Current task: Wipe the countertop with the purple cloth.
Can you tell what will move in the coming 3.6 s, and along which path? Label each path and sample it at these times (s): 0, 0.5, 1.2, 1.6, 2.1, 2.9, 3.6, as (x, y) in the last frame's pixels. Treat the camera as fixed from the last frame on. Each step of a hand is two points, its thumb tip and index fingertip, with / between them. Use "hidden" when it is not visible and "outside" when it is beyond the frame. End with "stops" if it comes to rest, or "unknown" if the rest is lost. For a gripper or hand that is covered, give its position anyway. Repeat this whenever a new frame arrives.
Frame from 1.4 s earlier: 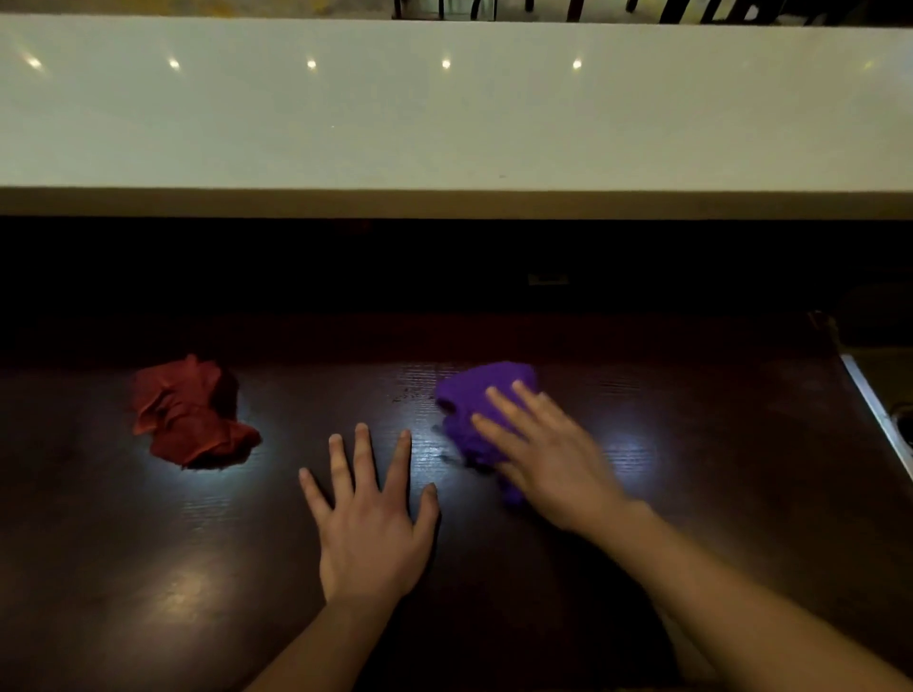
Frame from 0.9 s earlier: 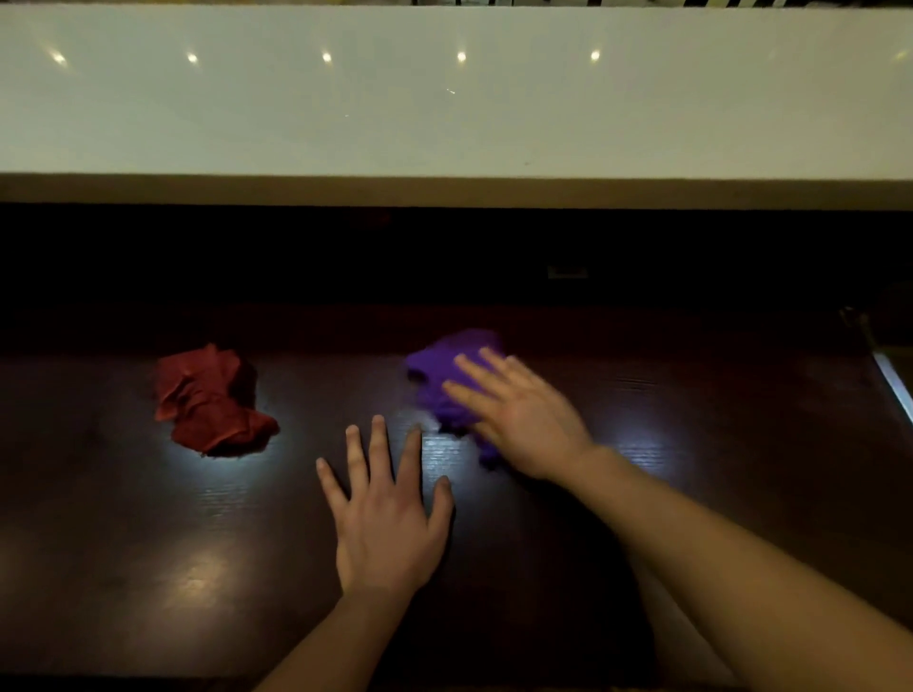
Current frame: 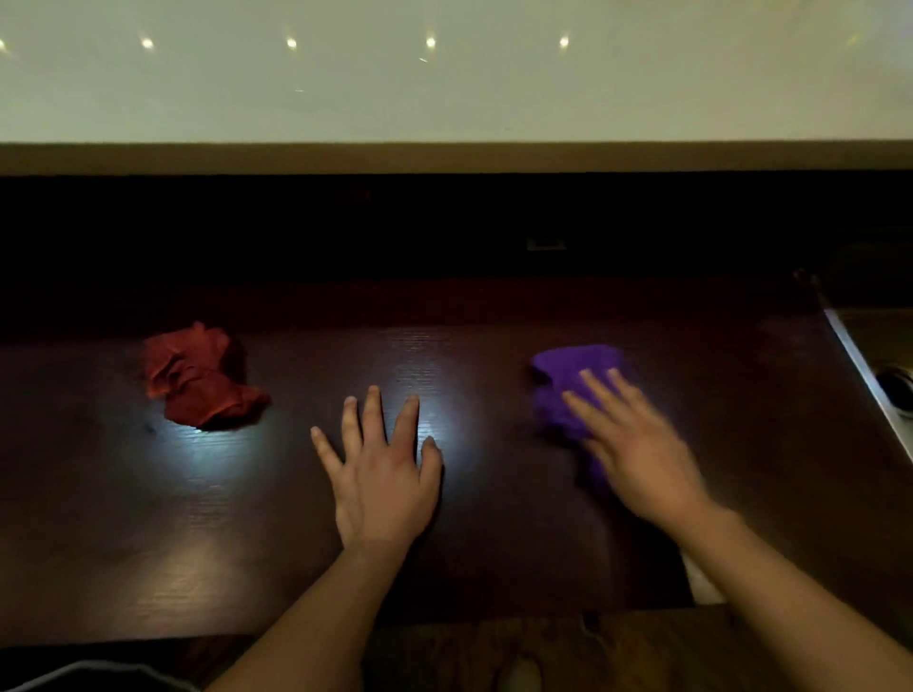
purple cloth: (581, 399) (690, 388) (775, 398) (742, 391) (639, 375) (380, 370) (137, 531)
left hand: (427, 442)/(411, 402) (443, 445)/(429, 395) (440, 443)/(428, 400) (438, 442)/(427, 399) (436, 439)/(417, 399) (198, 523)/(209, 465) (28, 583)/(67, 535)
right hand: (592, 446)/(577, 396) (684, 423)/(685, 379) (750, 428)/(765, 395) (718, 407)/(731, 378) (619, 396)/(627, 359) (350, 399)/(358, 359) (139, 607)/(116, 551)

